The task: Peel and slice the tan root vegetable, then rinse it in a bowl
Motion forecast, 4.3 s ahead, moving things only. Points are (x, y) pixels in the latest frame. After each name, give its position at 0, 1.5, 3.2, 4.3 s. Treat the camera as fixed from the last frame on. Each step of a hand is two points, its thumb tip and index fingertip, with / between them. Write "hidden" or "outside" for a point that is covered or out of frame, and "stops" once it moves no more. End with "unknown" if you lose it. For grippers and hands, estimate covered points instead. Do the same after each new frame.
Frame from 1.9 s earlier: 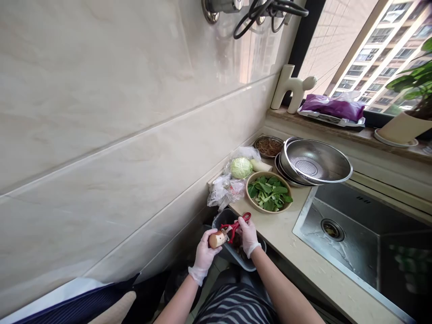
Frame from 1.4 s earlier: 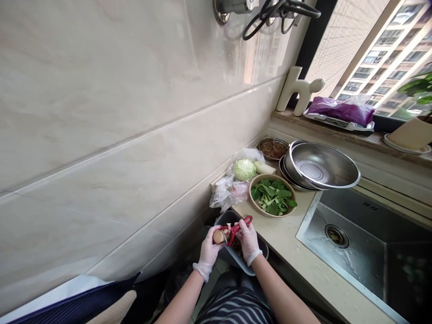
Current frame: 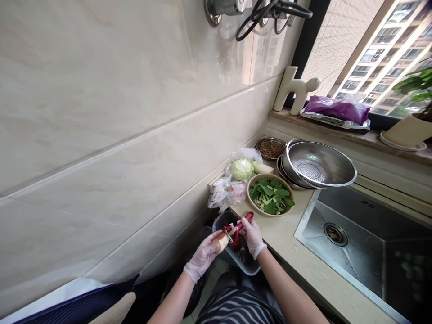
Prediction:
tan root vegetable piece: (222, 241) (226, 237) (222, 235) (218, 233)
red vegetable peeler: (240, 227) (239, 226) (244, 241) (237, 231)
left hand: (218, 246)/(222, 232) (225, 242)/(228, 229) (219, 235)/(225, 229) (215, 234)/(221, 226)
right hand: (241, 218)/(243, 221) (242, 217)/(243, 220) (250, 237)/(250, 239) (241, 224)/(242, 225)

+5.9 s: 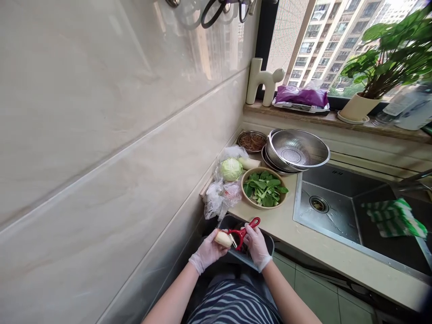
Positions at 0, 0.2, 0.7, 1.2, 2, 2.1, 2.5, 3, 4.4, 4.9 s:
tan root vegetable piece: (223, 239) (223, 239) (227, 240) (226, 250) (226, 246) (226, 245) (225, 244) (227, 247) hidden hidden
left hand: (218, 229)/(226, 232) (218, 225)/(227, 230) (224, 223)/(233, 235) (225, 231)/(235, 245) (226, 231)/(234, 243) unknown

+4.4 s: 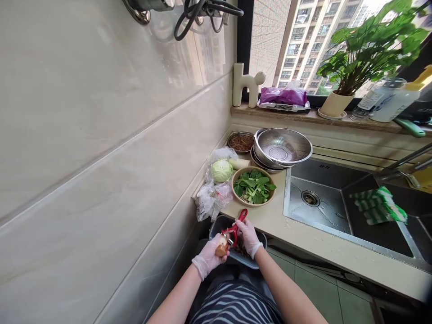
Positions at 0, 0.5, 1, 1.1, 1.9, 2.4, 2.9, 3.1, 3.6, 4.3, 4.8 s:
tan root vegetable piece: hidden hidden hidden (220, 245) (221, 246) (221, 245) (223, 245) (223, 246) (220, 250) (217, 237) (222, 241)
right hand: (237, 220)/(238, 222) (238, 219)/(239, 220) (239, 219)/(240, 221) (239, 219)/(239, 221) (235, 220)/(235, 221) (237, 219)/(238, 220) (237, 220)/(237, 220) (238, 220)/(238, 221) (240, 221)/(240, 222) (245, 223)/(247, 227) (241, 223)/(241, 227)

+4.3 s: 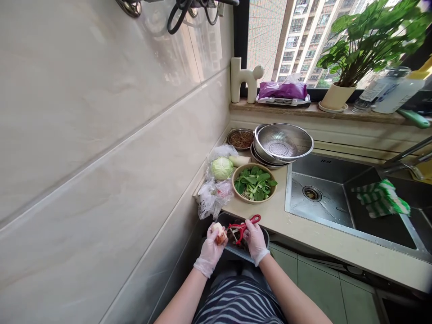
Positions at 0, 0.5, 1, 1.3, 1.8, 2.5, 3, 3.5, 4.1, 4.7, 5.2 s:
tan root vegetable piece: (219, 234) (224, 238) (223, 241) (223, 242) (222, 239) (222, 241) (220, 242) (220, 240) (218, 238) (221, 243) (220, 242)
red vegetable peeler: (243, 227) (240, 229) (234, 230) (236, 225) (237, 223) (238, 222) (234, 224) (240, 221) (240, 225) (233, 230) (238, 225)
left hand: (218, 229)/(217, 226) (222, 240)/(224, 232) unknown
right hand: (246, 219)/(248, 224) (242, 220)/(242, 224) (236, 218)/(238, 221) (238, 215)/(240, 219) (238, 215)/(239, 219) (238, 215)/(239, 219) (238, 215)/(238, 219) (240, 213)/(240, 218) (243, 217)/(243, 220) (235, 222)/(236, 225) (239, 219)/(240, 221)

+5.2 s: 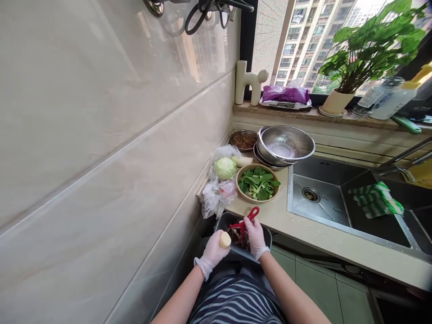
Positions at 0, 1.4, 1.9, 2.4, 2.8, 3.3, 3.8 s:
tan root vegetable piece: (225, 240) (210, 235) (261, 227) (353, 202) (375, 186) (378, 173) (386, 178)
red vegetable peeler: (243, 224) (239, 227) (322, 206) (396, 181) (408, 182) (409, 175) (412, 176)
left hand: (230, 246)/(227, 237) (205, 231)/(209, 229) (258, 220)/(260, 219) (346, 193)/(347, 195) (371, 176)/(367, 180) (381, 166)/(373, 169) (393, 169)/(381, 173)
right hand: (245, 217)/(245, 220) (237, 233)/(240, 231) (325, 201)/(321, 203) (407, 169)/(398, 171) (408, 170)/(412, 172) (409, 171)/(396, 173) (410, 174)/(396, 175)

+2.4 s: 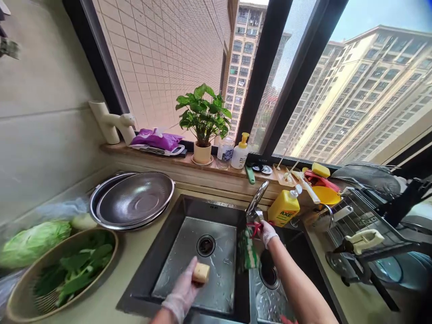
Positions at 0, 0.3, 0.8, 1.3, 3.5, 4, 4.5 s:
tan root vegetable piece: (200, 272) (226, 242) (233, 225) (239, 230) (203, 282) (194, 281) hidden
red vegetable peeler: (257, 227) (262, 228) (252, 225) (251, 228) (288, 255) (242, 231) (251, 235)
left hand: (197, 259)/(198, 262) (224, 230)/(223, 234) (234, 218)/(232, 220) (242, 220)/(240, 223) (214, 291)/(207, 280) (202, 289)/(196, 279) unknown
right hand: (261, 214)/(259, 215) (263, 214)/(264, 217) (250, 222)/(248, 222) (247, 227)/(246, 226) (301, 255)/(296, 251) (248, 230)/(249, 234) (252, 230)/(254, 233)

